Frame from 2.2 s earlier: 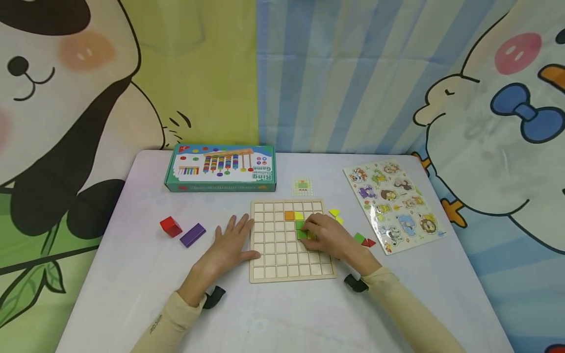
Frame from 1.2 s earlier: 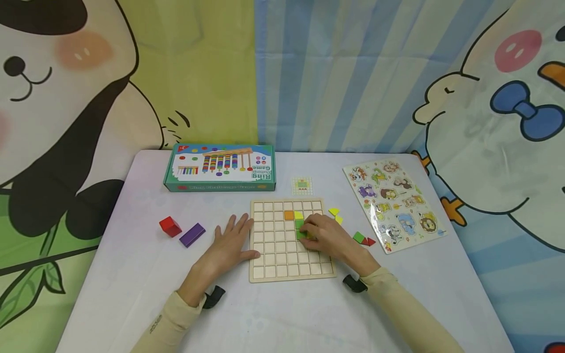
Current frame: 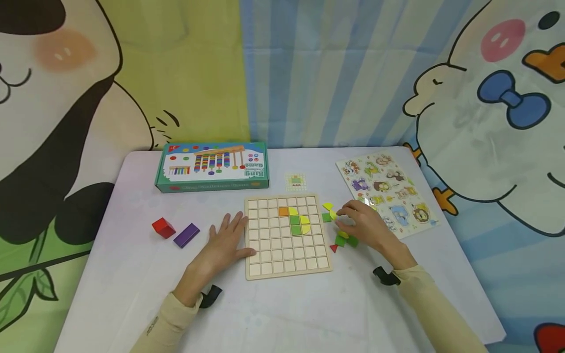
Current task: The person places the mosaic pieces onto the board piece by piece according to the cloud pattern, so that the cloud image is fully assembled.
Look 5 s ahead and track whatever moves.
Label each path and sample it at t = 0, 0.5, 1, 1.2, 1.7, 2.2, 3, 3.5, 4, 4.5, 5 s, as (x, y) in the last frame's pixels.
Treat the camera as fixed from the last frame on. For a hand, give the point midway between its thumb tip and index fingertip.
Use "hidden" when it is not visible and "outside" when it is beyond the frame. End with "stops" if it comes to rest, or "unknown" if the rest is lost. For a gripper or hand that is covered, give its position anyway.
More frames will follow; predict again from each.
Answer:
green square tile: hidden (354, 230) (354, 229) (354, 228) (347, 218) (317, 211) (287, 218) stops
right hand: (336, 222) (351, 230) (351, 232) (351, 232) (343, 222) (314, 215) (282, 221) (281, 223) (284, 222) (303, 218) (334, 220)

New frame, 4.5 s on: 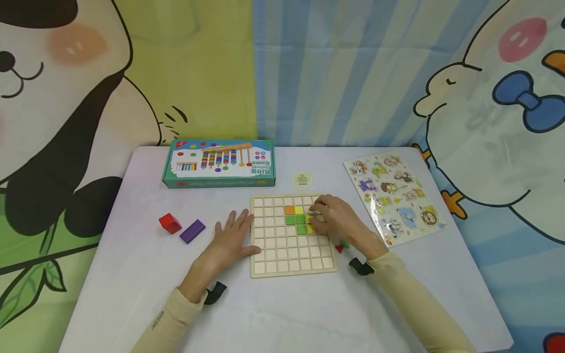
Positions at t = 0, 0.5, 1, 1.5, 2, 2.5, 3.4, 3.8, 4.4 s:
green square tile: (358, 244) (358, 244) (359, 241) (361, 243) (362, 243) (363, 243) (337, 222) (311, 219) (294, 227)
right hand: (308, 217) (340, 220) (353, 240) (356, 246) (360, 247) (361, 249) (335, 225) (308, 222) (289, 229)

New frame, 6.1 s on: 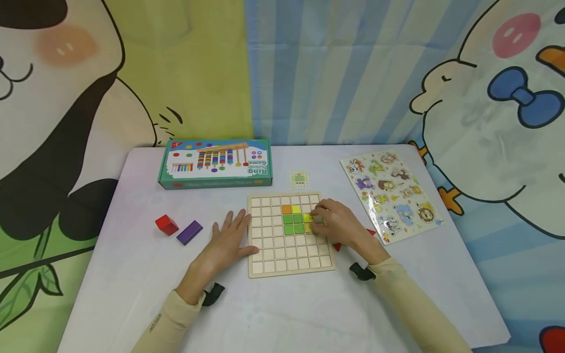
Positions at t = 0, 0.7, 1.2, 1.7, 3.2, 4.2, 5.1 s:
yellow quarter-circle tile: (345, 231) (345, 231) (345, 231) (345, 231) (349, 232) (349, 235) (329, 215)
right hand: (310, 222) (345, 222) (362, 231) (351, 235) (345, 235) (346, 238) (329, 218)

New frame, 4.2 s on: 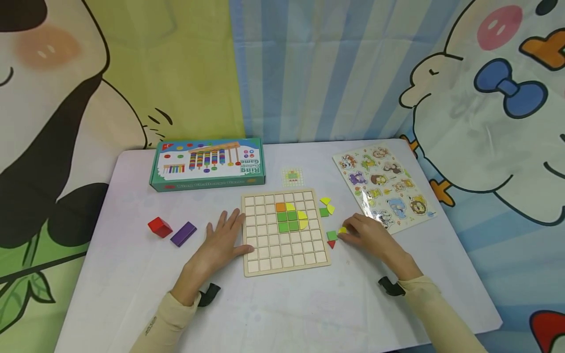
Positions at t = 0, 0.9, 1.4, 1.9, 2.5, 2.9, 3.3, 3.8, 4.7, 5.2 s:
yellow quarter-circle tile: (343, 230) (323, 211) (280, 202) (271, 207) stops
green square tile: (324, 212) (324, 212) (324, 212) (324, 212) (324, 212) (324, 212) (324, 212) (324, 212) (327, 212) (308, 205)
right hand: (341, 234) (323, 214) (278, 205) (270, 210) (269, 211) (275, 208) (301, 202) (326, 211) (326, 215) (307, 209)

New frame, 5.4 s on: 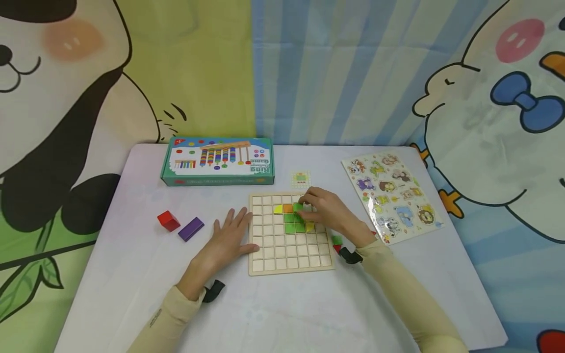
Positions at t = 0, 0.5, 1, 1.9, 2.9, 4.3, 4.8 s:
green square tile: (298, 207) (280, 214) stops
green square tile: (336, 240) (336, 240) (336, 240) (336, 240) (336, 240) (339, 233) (316, 218)
right hand: (298, 211) (277, 217) (276, 219) (296, 214) (333, 222) (341, 236) (317, 222)

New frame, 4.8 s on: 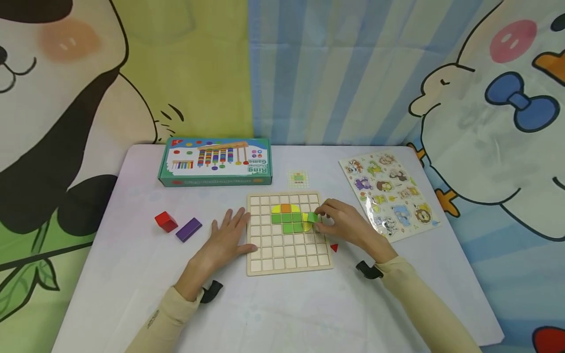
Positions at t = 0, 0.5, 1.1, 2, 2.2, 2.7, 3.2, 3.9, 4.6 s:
green square tile: (313, 218) (285, 220) (278, 227) stops
yellow quarter-circle tile: (330, 204) (330, 204) (330, 204) (330, 204) (330, 204) (330, 204) (330, 204) (331, 204) (316, 201)
right hand: (315, 221) (286, 223) (278, 230) (285, 226) (293, 223) (319, 212) (333, 208) (332, 206) (317, 204)

